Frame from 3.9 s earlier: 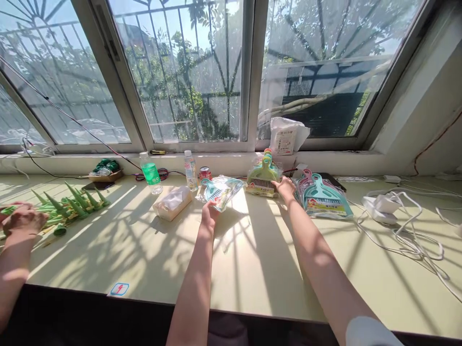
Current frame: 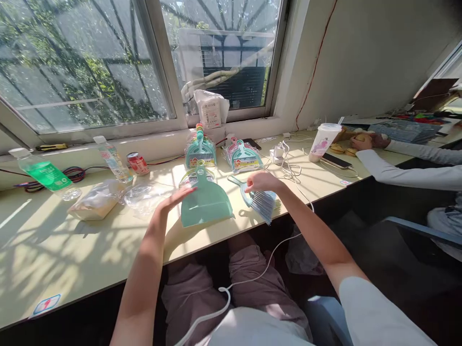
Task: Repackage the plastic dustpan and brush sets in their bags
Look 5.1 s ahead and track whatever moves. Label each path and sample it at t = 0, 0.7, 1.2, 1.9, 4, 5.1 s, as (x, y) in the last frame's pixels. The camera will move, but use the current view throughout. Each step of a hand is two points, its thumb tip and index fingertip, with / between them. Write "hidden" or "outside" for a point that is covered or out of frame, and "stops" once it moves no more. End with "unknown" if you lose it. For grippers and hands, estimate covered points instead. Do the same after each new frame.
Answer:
teal dustpan: (206, 204) (203, 208) (208, 212) (215, 213) (187, 182) (191, 174)
teal hand brush: (258, 200) (244, 206) (225, 200) (214, 210) (188, 184) (192, 173)
yellow printed label card: hidden hidden (250, 200) (250, 200) (199, 173) (194, 180)
left hand: (191, 182)/(191, 184) (192, 196)/(185, 197) (202, 196)/(194, 203) (199, 198)/(204, 197) (186, 180)/(189, 178) (191, 181)/(189, 171)
right hand: (242, 189)/(249, 189) (235, 196)/(240, 195) (214, 190)/(219, 187) (205, 198)/(207, 199) (193, 173)/(201, 168) (196, 176)/(201, 177)

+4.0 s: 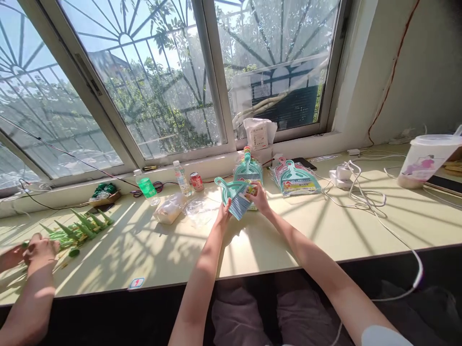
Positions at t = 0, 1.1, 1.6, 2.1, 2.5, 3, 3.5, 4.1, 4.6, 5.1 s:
teal dustpan: (237, 198) (241, 191) (242, 193) (240, 195) (236, 202) (238, 201) (240, 191) stops
teal hand brush: (238, 200) (241, 190) (242, 192) (241, 194) (237, 200) (238, 199) (240, 190) stops
yellow printed label card: (250, 191) (247, 197) (248, 197) (246, 198) (244, 201) (246, 200) (248, 194) stops
clear plastic bag: (202, 207) (202, 207) (206, 205) (205, 202) (204, 199) (218, 186) (225, 181) (232, 181) stops
left hand: (236, 196)/(238, 195) (241, 197)/(239, 188) (217, 207)/(219, 205) unknown
right hand: (243, 190)/(250, 186) (246, 193)/(249, 194) (248, 195)/(252, 194) (246, 196)/(250, 195) (243, 200)/(246, 198) (245, 199)/(248, 197) (246, 194)/(250, 193) (247, 195)/(251, 194) (245, 198)/(248, 195) (248, 199)/(254, 196)

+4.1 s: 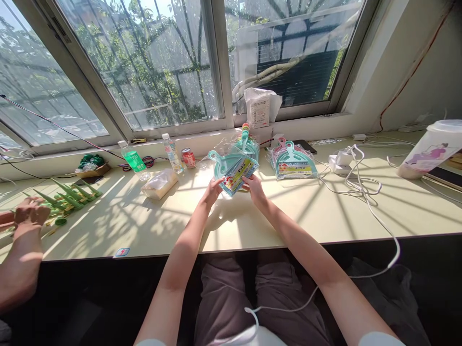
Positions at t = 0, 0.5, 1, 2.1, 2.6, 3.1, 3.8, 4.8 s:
teal dustpan: (234, 170) (231, 172) (233, 170) (239, 168) (226, 170) (230, 168) (239, 162) (242, 164)
clear plastic bag: (222, 160) (222, 162) (225, 162) (228, 160) (218, 161) (223, 160) (233, 158) (238, 160)
left hand: (227, 174)/(227, 168) (223, 172)/(223, 168) (226, 173)/(220, 162) (233, 174)/(230, 165) (207, 163)/(221, 162) (206, 166)/(222, 162) (232, 171)/(209, 162) unknown
right hand: (238, 176)/(242, 175) (236, 179)/(239, 176) (238, 180)/(245, 178) (243, 174)/(244, 175) (233, 172)/(236, 175) (236, 175)/(237, 175) (247, 171)/(247, 171) (243, 175)/(249, 170)

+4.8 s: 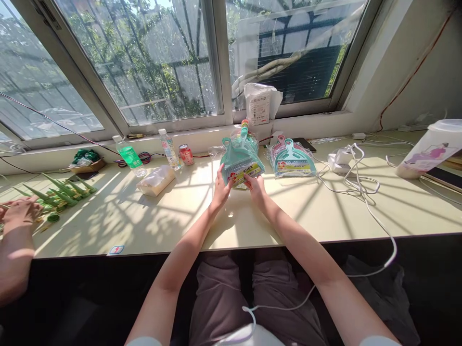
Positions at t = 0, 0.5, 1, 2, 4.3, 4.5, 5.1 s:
teal dustpan: (240, 161) (233, 165) (231, 166) (232, 171) (235, 161) (240, 161) (220, 172)
teal hand brush: (240, 163) (234, 165) (232, 166) (232, 169) (235, 162) (240, 162) (221, 172)
yellow printed label card: (245, 174) (241, 175) (239, 174) (240, 177) (238, 172) (242, 173) (225, 182)
clear plastic bag: (236, 158) (232, 162) (231, 164) (232, 171) (235, 164) (240, 163) (220, 174)
right hand: (241, 172)/(247, 168) (233, 174)/(243, 172) (233, 174)/(242, 172) (234, 179)/(242, 176) (237, 172)/(241, 170) (241, 169)/(244, 169) (227, 179)/(231, 176)

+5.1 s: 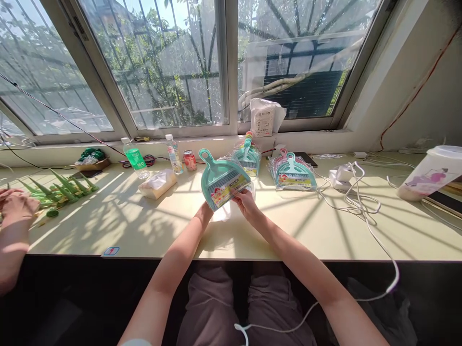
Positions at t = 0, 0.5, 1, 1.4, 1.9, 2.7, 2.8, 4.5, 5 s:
teal dustpan: (223, 181) (240, 174) (241, 176) (241, 176) (222, 175) (234, 179) (238, 176) (292, 196) (292, 165)
teal hand brush: (224, 181) (240, 174) (241, 177) (241, 177) (222, 175) (234, 180) (238, 177) (292, 197) (292, 168)
yellow printed label card: (227, 190) (242, 184) (242, 186) (243, 185) (225, 182) (234, 190) (238, 184) (294, 210) (292, 179)
clear plastic bag: (223, 183) (240, 177) (241, 179) (241, 179) (223, 178) (234, 182) (238, 178) (292, 199) (292, 168)
right hand: (230, 188)/(234, 185) (241, 183)/(245, 181) (242, 182)/(246, 182) (241, 183)/(244, 181) (249, 182)/(242, 172) (246, 183)/(248, 175) (251, 180)/(253, 174) (301, 206)/(304, 198) (304, 179)/(309, 171)

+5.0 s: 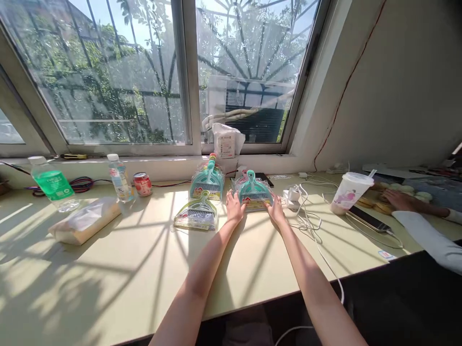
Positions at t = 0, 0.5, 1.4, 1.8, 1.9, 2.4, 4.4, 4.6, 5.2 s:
teal dustpan: (253, 190) (258, 191) (257, 196) (257, 200) (258, 199) (246, 241) stops
teal hand brush: (253, 193) (257, 193) (257, 198) (257, 201) (258, 200) (250, 232) stops
yellow printed label card: (255, 203) (257, 203) (257, 209) (256, 210) (257, 209) (253, 244) stops
clear plastic bag: (253, 193) (257, 194) (257, 199) (257, 202) (258, 202) (247, 242) stops
lime green dustpan and brush set: (196, 215) (196, 215) (152, 273) (155, 275) (159, 274) (173, 225) (179, 220) (175, 219) (163, 214)
clear plastic bag: (196, 217) (196, 217) (151, 275) (157, 276) (161, 274) (178, 225) (132, 218) stops
left hand: (250, 203)/(243, 191) (246, 204)/(238, 189) (149, 248)/(145, 232) (152, 251)/(146, 246) (155, 254)/(144, 255) (169, 211)/(163, 207) unknown
right hand: (265, 202)/(269, 194) (267, 203)/(271, 194) (265, 206)/(275, 195) (261, 207)/(266, 195) (261, 207)/(265, 196) (211, 208)/(204, 207) (196, 219)/(200, 216) (198, 216)/(200, 215) (194, 219)/(193, 204)

